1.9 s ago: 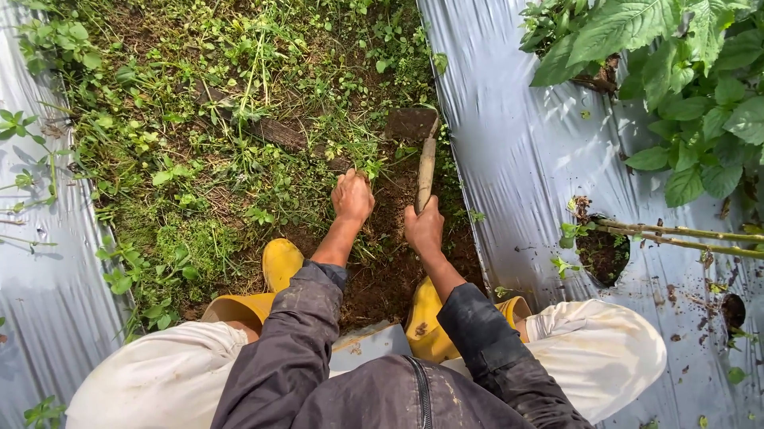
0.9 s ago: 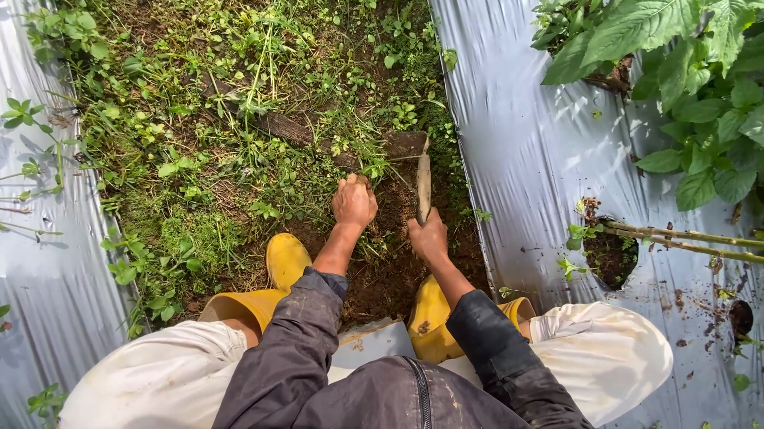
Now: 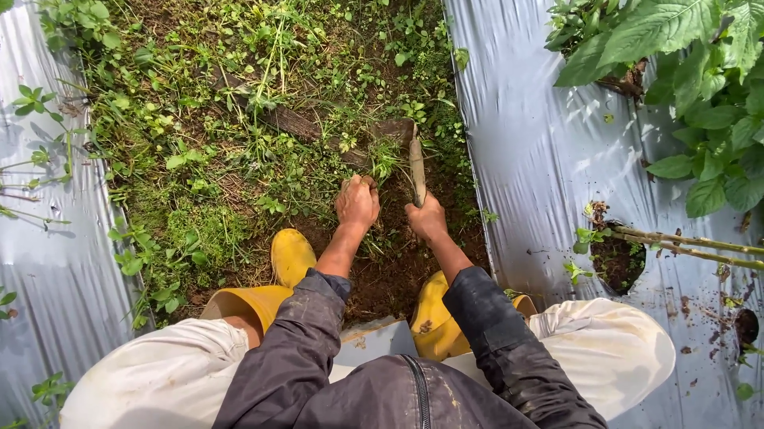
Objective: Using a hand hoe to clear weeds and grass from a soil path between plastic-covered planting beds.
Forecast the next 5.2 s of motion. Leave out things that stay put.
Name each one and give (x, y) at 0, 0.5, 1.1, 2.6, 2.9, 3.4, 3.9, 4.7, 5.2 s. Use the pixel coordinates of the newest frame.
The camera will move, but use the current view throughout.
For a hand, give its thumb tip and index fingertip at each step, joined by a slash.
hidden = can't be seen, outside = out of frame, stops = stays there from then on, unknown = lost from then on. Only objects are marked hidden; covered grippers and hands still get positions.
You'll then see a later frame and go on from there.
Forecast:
hand hoe with wooden handle: (417, 158) (416, 171) (413, 172) (426, 186) (428, 191) (431, 176) (410, 219) (427, 191) (421, 219)
clump of green weeds and grass: (378, 166) (388, 171) (381, 172) (380, 220) (377, 225) (378, 225) (377, 224) (376, 226) (380, 233)
left hand: (372, 189)/(373, 188) (381, 179)/(387, 170) (375, 180)/(381, 172) (376, 216)/(375, 220) (373, 224)/(367, 229) (372, 225)/(365, 233) (376, 214)/(376, 211) (373, 224)/(372, 221) (374, 223)/(376, 221)
right hand: (411, 206)/(414, 206) (408, 219)/(410, 219) (404, 218)/(406, 217) (411, 231)/(414, 231) (414, 234)/(415, 234) (413, 224)/(416, 222) (400, 270)/(405, 270) (413, 234)/(416, 236) (413, 264)/(417, 265)

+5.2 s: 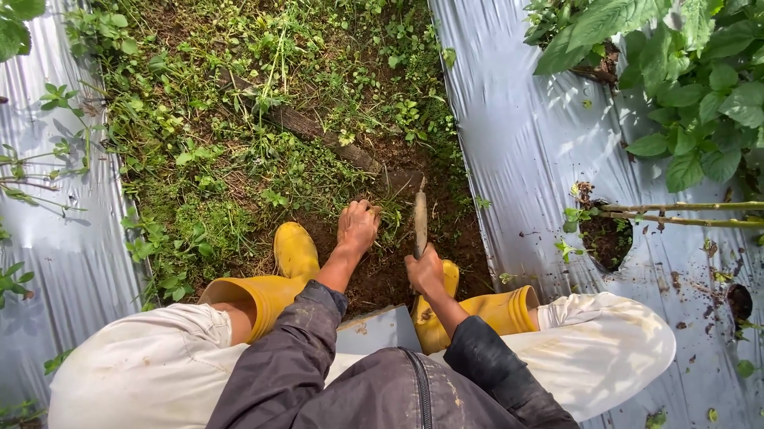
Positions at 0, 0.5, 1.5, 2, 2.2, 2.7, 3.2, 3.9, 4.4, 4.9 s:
hand hoe with wooden handle: (420, 210) (443, 203) (433, 216) (433, 211) (435, 208) (392, 224) (394, 220) (419, 211) (430, 201) (438, 200)
left hand: (374, 215)/(376, 213) (382, 228)/(390, 224) (383, 246)/(357, 195) (360, 231)/(357, 211) (336, 196)/(343, 182) (303, 209)/(306, 196) (324, 211)/(320, 187) (372, 166)/(361, 159) (372, 145)/(333, 152) (372, 158)/(334, 162)
right hand: (413, 255)/(418, 255) (418, 250)/(420, 249) (409, 258)/(412, 261) (408, 253)/(410, 256) (404, 245)/(407, 248) (366, 263)/(380, 262) (369, 259)/(389, 258) (389, 249)/(390, 250) (396, 236)/(400, 242) (405, 233)/(408, 240)

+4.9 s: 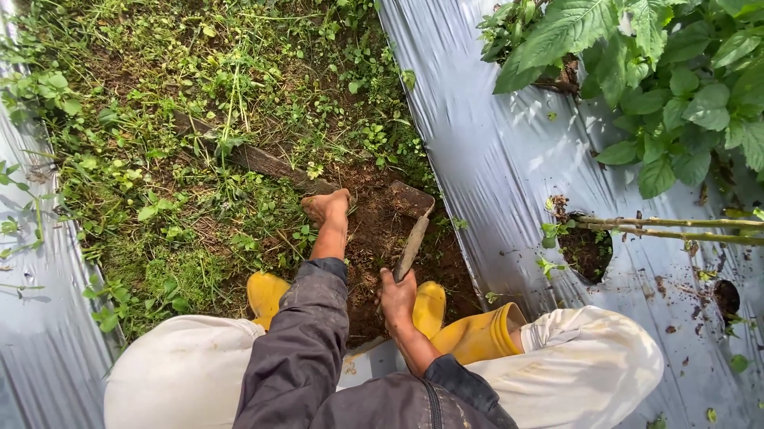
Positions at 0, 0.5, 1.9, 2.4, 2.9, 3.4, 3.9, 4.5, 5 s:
hand hoe with wooden handle: (418, 231) (434, 231) (364, 206) (378, 198) (365, 218) (376, 205) (363, 222) (359, 209) (364, 226)
dark weathered wooden plank: (263, 160) (360, 171) (334, 225) stops
left hand: (348, 193)/(310, 201) (389, 259)/(369, 239) (328, 225)/(327, 217) (318, 226)/(323, 227) (315, 230)/(317, 231) (301, 235)/(304, 245) (301, 238)/(302, 242) (306, 243)/(305, 246) (306, 246)/(305, 247)
right hand: (388, 269)/(392, 275) (400, 269)/(403, 275) (369, 258)/(381, 244) (377, 255)/(392, 240) (373, 268)/(385, 255) (373, 256)/(380, 251) (370, 270)/(374, 268) (368, 257)/(373, 252) (370, 271)/(376, 266)

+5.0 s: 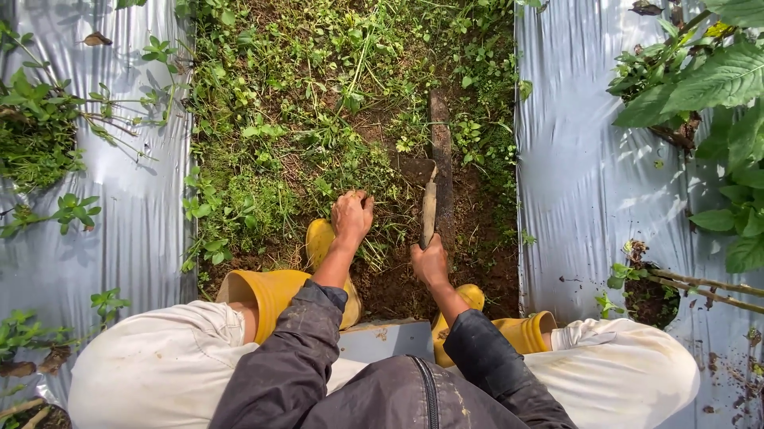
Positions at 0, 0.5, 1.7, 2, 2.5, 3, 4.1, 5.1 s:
hand hoe with wooden handle: (429, 199) (432, 201) (429, 199) (430, 192) (424, 199) (423, 197) (420, 202) (398, 245)
left hand: (371, 198)/(368, 199) (372, 200)/(371, 200) (370, 215)/(368, 215) (369, 218)/(367, 214) (362, 209)/(358, 193) (355, 216)/(357, 207) (360, 254)/(365, 233) (363, 250)/(372, 236)
right hand: (419, 242)/(425, 240) (417, 248)/(428, 243) (415, 243)/(421, 243) (420, 235)/(424, 233) (412, 243)/(422, 237) (411, 244)/(418, 242) (409, 244)/(422, 237) (396, 293)/(402, 290)

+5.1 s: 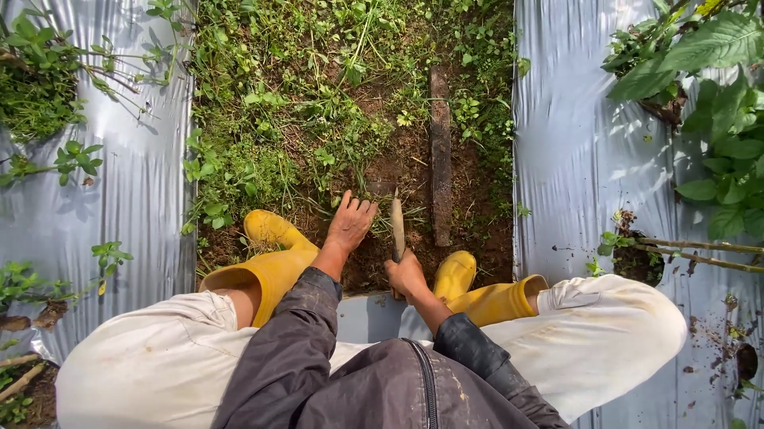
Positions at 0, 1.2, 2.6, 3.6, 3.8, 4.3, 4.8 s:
hand hoe with wooden handle: (396, 216) (434, 185) (434, 154) (410, 142) (407, 136) (405, 143) (387, 196)
left hand: (362, 221)/(371, 207) (360, 220)/(364, 207) (342, 210)/(342, 195) (343, 214)/(344, 196) (343, 215)/(344, 197) (344, 213)/(345, 198) (350, 210)/(361, 182)
right hand: (393, 261)/(399, 260) (413, 231)/(417, 231) (409, 196)/(414, 195) (400, 185)/(404, 186) (397, 178)/(401, 180) (394, 187)/(396, 187) (385, 243)/(389, 239)

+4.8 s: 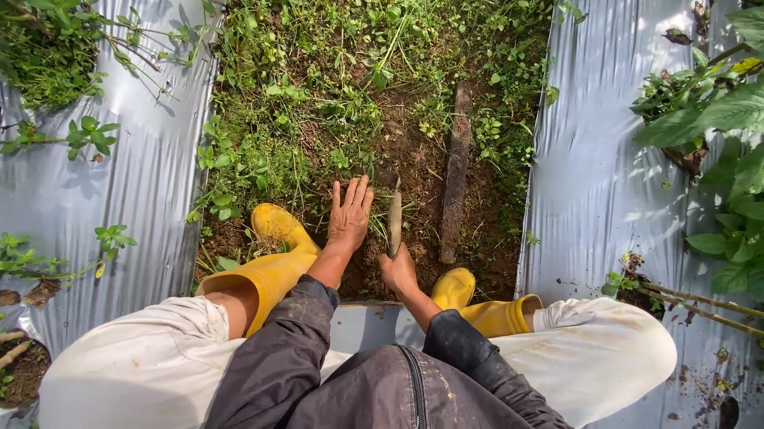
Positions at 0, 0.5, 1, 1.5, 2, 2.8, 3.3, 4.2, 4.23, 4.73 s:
hand hoe with wooden handle: (395, 209) (437, 182) (418, 177) (413, 170) (398, 180) (446, 181) (371, 230) (398, 191) (395, 193) (398, 185)
left hand: (356, 218)/(371, 192) (359, 220)/(363, 206) (357, 223)/(361, 206) (357, 232)/(361, 205) (355, 230)/(362, 208) (353, 230)/(358, 208) (344, 224)/(347, 207) stops
right hand: (387, 256)/(390, 252) (410, 220)/(418, 219) (405, 219)/(408, 219) (399, 212)/(402, 212) (389, 223)/(391, 224) (419, 223)/(436, 220) (366, 280)/(380, 267) (381, 234)/(383, 234) (380, 237)/(383, 236) (388, 230)/(390, 230)

